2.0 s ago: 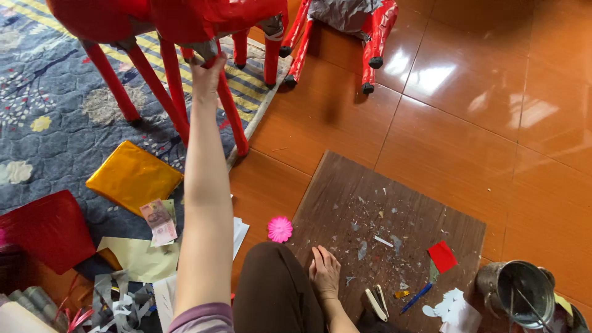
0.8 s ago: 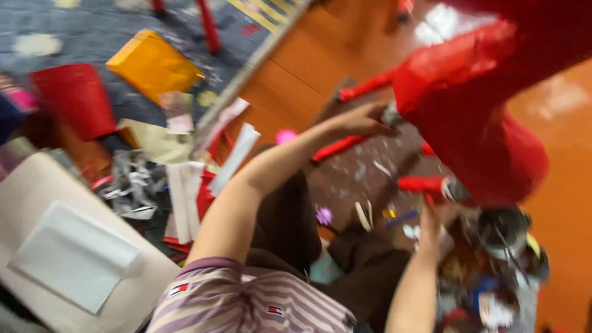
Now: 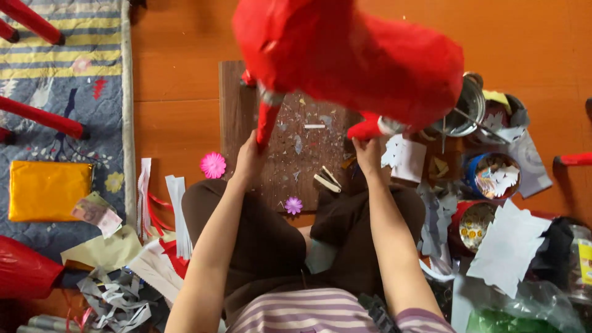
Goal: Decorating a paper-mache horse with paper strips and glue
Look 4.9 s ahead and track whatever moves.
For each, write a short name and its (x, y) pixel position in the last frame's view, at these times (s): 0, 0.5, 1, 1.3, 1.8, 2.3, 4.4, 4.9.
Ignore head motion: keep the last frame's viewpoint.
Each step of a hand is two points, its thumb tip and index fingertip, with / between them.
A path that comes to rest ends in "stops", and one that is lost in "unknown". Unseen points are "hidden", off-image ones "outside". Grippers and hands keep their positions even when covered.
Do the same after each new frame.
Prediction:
red paper-mache horse: (352, 65) (340, 50) (330, 35) (339, 36) (354, 33) (347, 38) (354, 50) (354, 50)
thin glue brush: (443, 135) (440, 131) (436, 126) (506, 114) (338, 28) (363, 13) hidden hidden
left hand: (268, 147)/(263, 134) (274, 158)/(261, 131) (249, 171)/(245, 157) (264, 165)/(250, 144) (274, 155)/(266, 140) (271, 152)/(267, 142) unknown
right hand: (353, 137)/(365, 132) (412, 139)/(418, 131) (435, 156)/(437, 140) (478, 172)/(491, 146) (367, 137)/(368, 106) (368, 123)/(374, 96) (398, 191)/(399, 190) (397, 176)/(396, 178)

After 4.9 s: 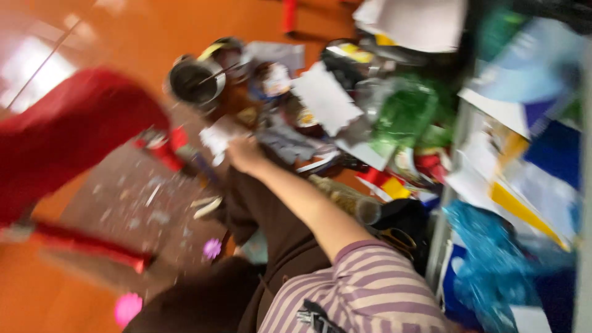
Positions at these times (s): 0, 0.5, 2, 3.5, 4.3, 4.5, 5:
right hand: (228, 151)/(231, 152) (231, 143)/(230, 141) outside outside (272, 114)/(270, 112) (280, 120)/(282, 124) (273, 91)/(270, 90)

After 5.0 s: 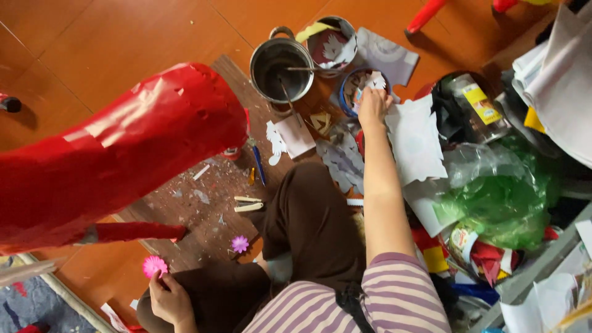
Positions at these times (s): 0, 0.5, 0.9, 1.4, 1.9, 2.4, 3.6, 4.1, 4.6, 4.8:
thin glue brush: (287, 97) (287, 97) (287, 97) (261, 85) hidden hidden hidden hidden hidden hidden
colorful paper eye cutout: hidden (361, 96) hidden hidden hidden (244, 183) outside outside hidden hidden
left hand: (161, 275)/(156, 269) (160, 270)/(158, 267) (159, 270)/(158, 267) (160, 270)/(160, 266) (162, 268)/(161, 266) (172, 260)/(166, 256) unknown
right hand: (364, 101)/(363, 98) (359, 105)/(365, 98) (347, 88)/(339, 85) (266, 89)/(264, 83) (262, 102)/(256, 97) (251, 176)/(238, 149) outside outside (127, 207)/(118, 211) (221, 210)/(219, 210)

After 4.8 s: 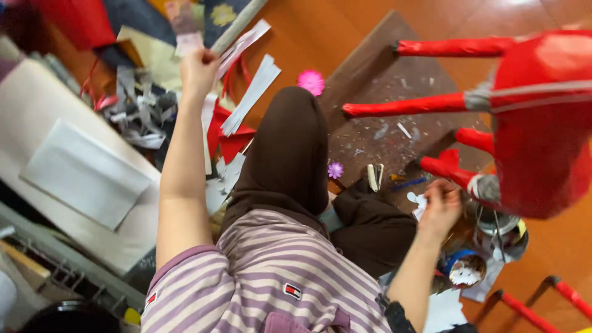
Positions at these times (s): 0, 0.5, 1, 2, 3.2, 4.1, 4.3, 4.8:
thin glue brush: hidden hidden hidden (480, 220) (480, 220) (480, 220) (489, 214) (462, 210)
yellow fringed paper strip with white back: hidden hidden (206, 87) (374, 151) (401, 177) (360, 151) (360, 146) (371, 133)
left hand: (218, 63)/(221, 59) (182, 114)/(174, 113) (217, 102)/(209, 96) (356, 161)/(369, 138) (182, 129)/(167, 115) (352, 156)/(353, 148) (357, 154)/(354, 148) (366, 157)/(355, 151)
right hand: (434, 183)/(439, 184) (384, 167)/(380, 172) (345, 167)/(345, 167) (369, 149)/(366, 157) (405, 174)/(418, 175) (443, 197)/(446, 196) (471, 219)/(474, 218) (455, 212)/(459, 208)

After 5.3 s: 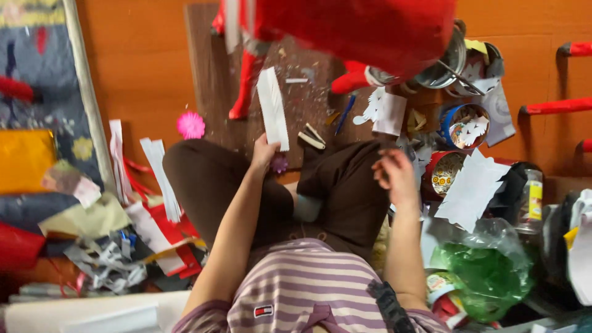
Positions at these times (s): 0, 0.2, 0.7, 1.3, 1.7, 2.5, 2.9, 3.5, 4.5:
thin glue brush: (381, 159) (304, 136) (293, 131) (287, 97) (280, 139) (275, 125) (277, 104) (283, 134) (304, 172)
right hand: (382, 156)/(381, 151) (326, 160)/(322, 150) (308, 144)/(301, 135) (303, 116)/(296, 102) (286, 146)/(297, 152) (299, 151)/(288, 139) (285, 116)/(293, 121) (298, 157)/(290, 145) (320, 191)/(311, 177)

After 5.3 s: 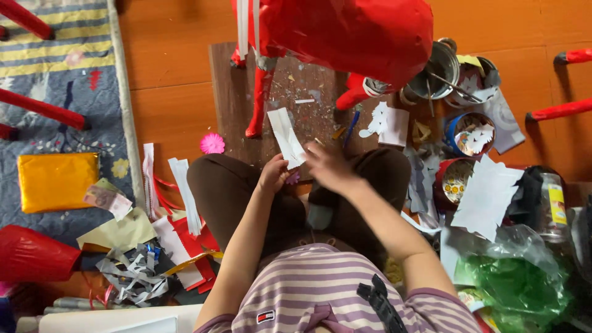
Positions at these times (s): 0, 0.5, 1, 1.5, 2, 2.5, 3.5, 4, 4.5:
yellow fringed paper strip with white back: (287, 137) (294, 136) (292, 117) (331, 41) outside outside outside outside outside
left hand: (291, 161)/(291, 151) (265, 140)/(275, 139) (231, 129)/(235, 125) (198, 62)/(170, 12) outside outside outside outside outside
right hand: (322, 157)/(320, 159) (312, 131)/(309, 125) (368, 104)/(367, 103) (455, 26)/outside unknown

